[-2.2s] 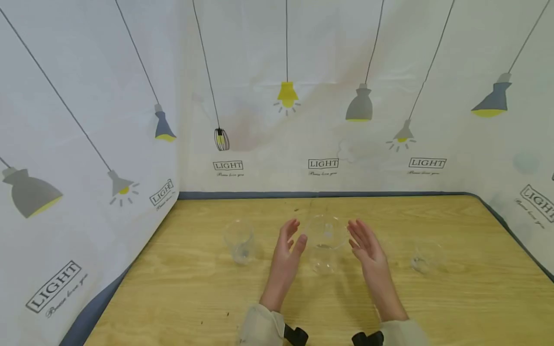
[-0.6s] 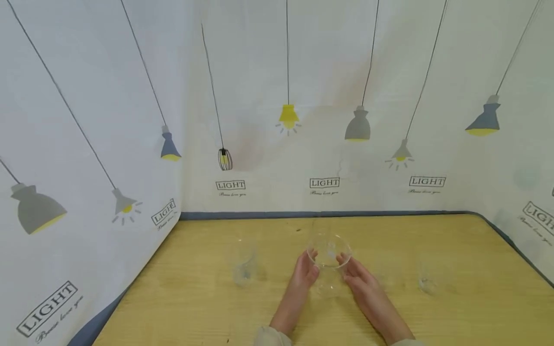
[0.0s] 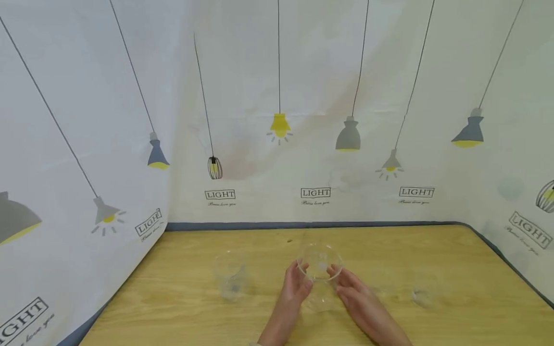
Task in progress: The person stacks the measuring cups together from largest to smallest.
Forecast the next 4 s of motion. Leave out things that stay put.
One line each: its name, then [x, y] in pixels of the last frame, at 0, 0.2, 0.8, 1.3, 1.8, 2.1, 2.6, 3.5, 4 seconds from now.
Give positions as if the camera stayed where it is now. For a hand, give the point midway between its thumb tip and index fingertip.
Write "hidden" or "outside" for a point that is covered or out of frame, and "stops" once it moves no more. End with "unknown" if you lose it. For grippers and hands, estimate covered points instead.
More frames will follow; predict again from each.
large clear measuring cup: [319, 275] [320, 276] [318, 275] [320, 281] [321, 289] [322, 291] stops
left hand: [307, 265] [302, 263] [299, 261] [300, 264] [301, 264] [301, 265] [305, 269] [295, 258] [273, 243]
right hand: [334, 272] [331, 269] [331, 272] [328, 276] [323, 283] [323, 285] [323, 289] [320, 288] [321, 285]

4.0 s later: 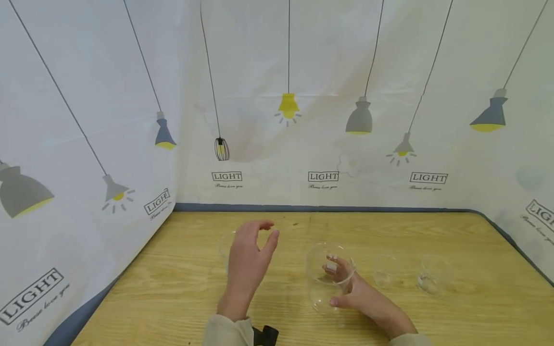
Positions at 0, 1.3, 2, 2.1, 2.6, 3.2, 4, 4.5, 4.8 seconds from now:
medium clear measuring cup: [232, 254] [232, 254] [232, 254] [232, 254] [240, 254] [244, 253] [255, 253] [264, 253] [267, 253]
left hand: [279, 226] [257, 243] [255, 238] [256, 238] [260, 239] [262, 237] [258, 232] [269, 235] [271, 234]

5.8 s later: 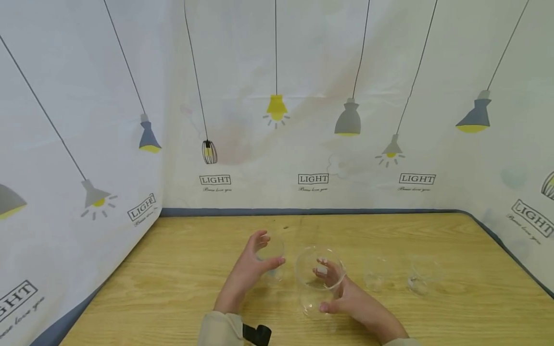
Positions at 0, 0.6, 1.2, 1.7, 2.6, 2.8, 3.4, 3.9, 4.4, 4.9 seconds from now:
medium clear measuring cup: [266, 258] [270, 257] [271, 257] [270, 258] [272, 259] [273, 259] [275, 258] [277, 256] [279, 255] [277, 252]

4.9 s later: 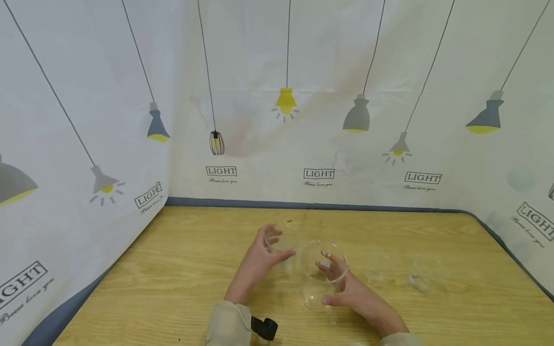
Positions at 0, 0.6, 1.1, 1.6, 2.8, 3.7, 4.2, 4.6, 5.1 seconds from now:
medium clear measuring cup: [282, 245] [281, 239] [282, 234] [284, 230] [293, 229] [301, 231] [308, 235] [312, 237] [323, 245]
left hand: [285, 232] [283, 225] [283, 219] [286, 216] [296, 215] [301, 216] [308, 220] [313, 222] [324, 228]

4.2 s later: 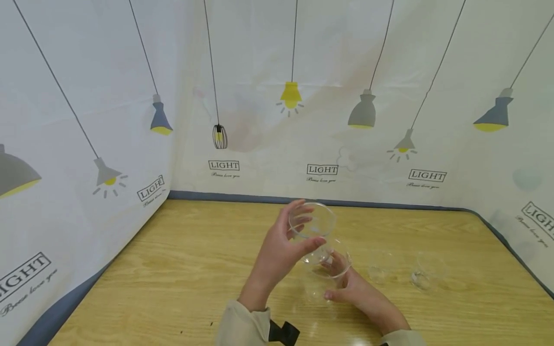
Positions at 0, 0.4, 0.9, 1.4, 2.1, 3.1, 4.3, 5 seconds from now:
medium clear measuring cup: [313, 232] [317, 234] [327, 242] [329, 250] [327, 258] [326, 263] stops
left hand: [313, 216] [317, 219] [329, 225] [332, 231] [333, 242] [332, 249] [330, 253] [328, 254]

